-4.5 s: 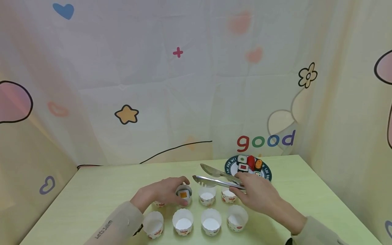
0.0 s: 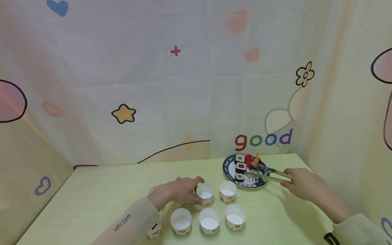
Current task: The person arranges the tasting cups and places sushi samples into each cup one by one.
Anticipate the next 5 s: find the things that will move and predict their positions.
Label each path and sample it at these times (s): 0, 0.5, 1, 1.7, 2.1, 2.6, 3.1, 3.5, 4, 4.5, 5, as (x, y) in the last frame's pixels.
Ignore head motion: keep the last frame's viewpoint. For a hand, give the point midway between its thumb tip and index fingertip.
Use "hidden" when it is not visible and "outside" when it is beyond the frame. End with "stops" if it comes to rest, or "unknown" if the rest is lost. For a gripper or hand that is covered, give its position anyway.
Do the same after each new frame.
metal tongs: (271, 174) (270, 173) (270, 173) (273, 173) (273, 170) (269, 169) (259, 173) (253, 176) (246, 179) (240, 182) (234, 185)
round sushi roll slice: (255, 173) (256, 173) (256, 173) (257, 172) (256, 168) (252, 166) (242, 170) (234, 174) (227, 177) (221, 181) (214, 185)
right hand: (279, 175) (278, 175) (278, 177) (280, 177) (280, 175) (275, 175) (268, 179) (262, 183) (257, 185) (251, 187) (246, 189)

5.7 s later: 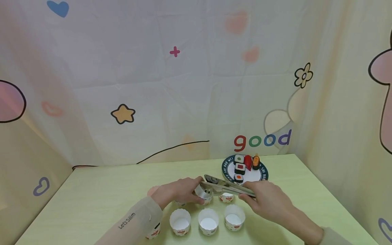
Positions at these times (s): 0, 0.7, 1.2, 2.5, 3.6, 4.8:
metal tongs: (228, 188) (225, 189) (225, 189) (227, 187) (239, 180) (254, 169)
left hand: (206, 187) (206, 188) (206, 189) (206, 188) (211, 187) (218, 185)
right hand: (240, 191) (237, 192) (237, 192) (239, 189) (249, 183) (262, 177)

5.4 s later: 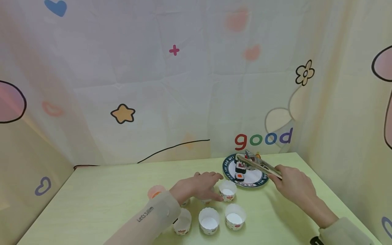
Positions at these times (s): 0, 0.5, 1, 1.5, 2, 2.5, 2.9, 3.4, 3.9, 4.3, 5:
metal tongs: (260, 165) (266, 163) (270, 164) (271, 166) (272, 167) (273, 169) (273, 170) (271, 170) stops
orange-topped gunkan sushi: (257, 158) (257, 158) (257, 158) (257, 158) (257, 159) (257, 162) (258, 163) (256, 162) (257, 163) (256, 164) (253, 165)
right hand: (269, 173) (274, 171) (278, 173) (279, 175) (281, 176) (283, 178) (283, 179) (281, 178) (281, 178) (282, 179) (279, 179)

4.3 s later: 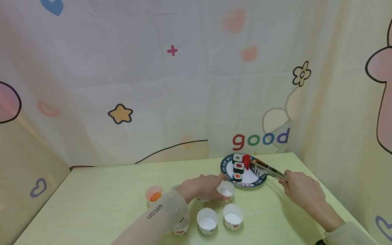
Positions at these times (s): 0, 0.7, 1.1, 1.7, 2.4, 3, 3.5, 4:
metal tongs: (269, 171) (267, 171) (265, 171) (262, 173) (260, 175) (258, 179) (256, 182) (255, 184)
orange-topped gunkan sushi: (254, 164) (251, 165) (249, 165) (244, 167) (239, 168) (235, 174) (232, 177) (231, 180)
right hand: (280, 179) (276, 179) (274, 178) (271, 180) (269, 182) (268, 185) (267, 188) (266, 191)

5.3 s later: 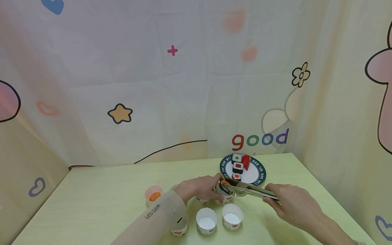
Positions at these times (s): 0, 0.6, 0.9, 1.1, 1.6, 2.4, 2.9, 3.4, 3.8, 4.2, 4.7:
metal tongs: (251, 189) (250, 187) (251, 187) (252, 185) (255, 181) (257, 180) (255, 179) stops
left hand: (224, 184) (224, 186) (224, 186) (224, 185) (223, 184) (214, 180) (205, 185) (197, 189) (187, 193) (180, 200) (172, 207)
right hand: (261, 195) (261, 193) (261, 192) (262, 191) (264, 187) (266, 186) (265, 186) (266, 186) (265, 185) stops

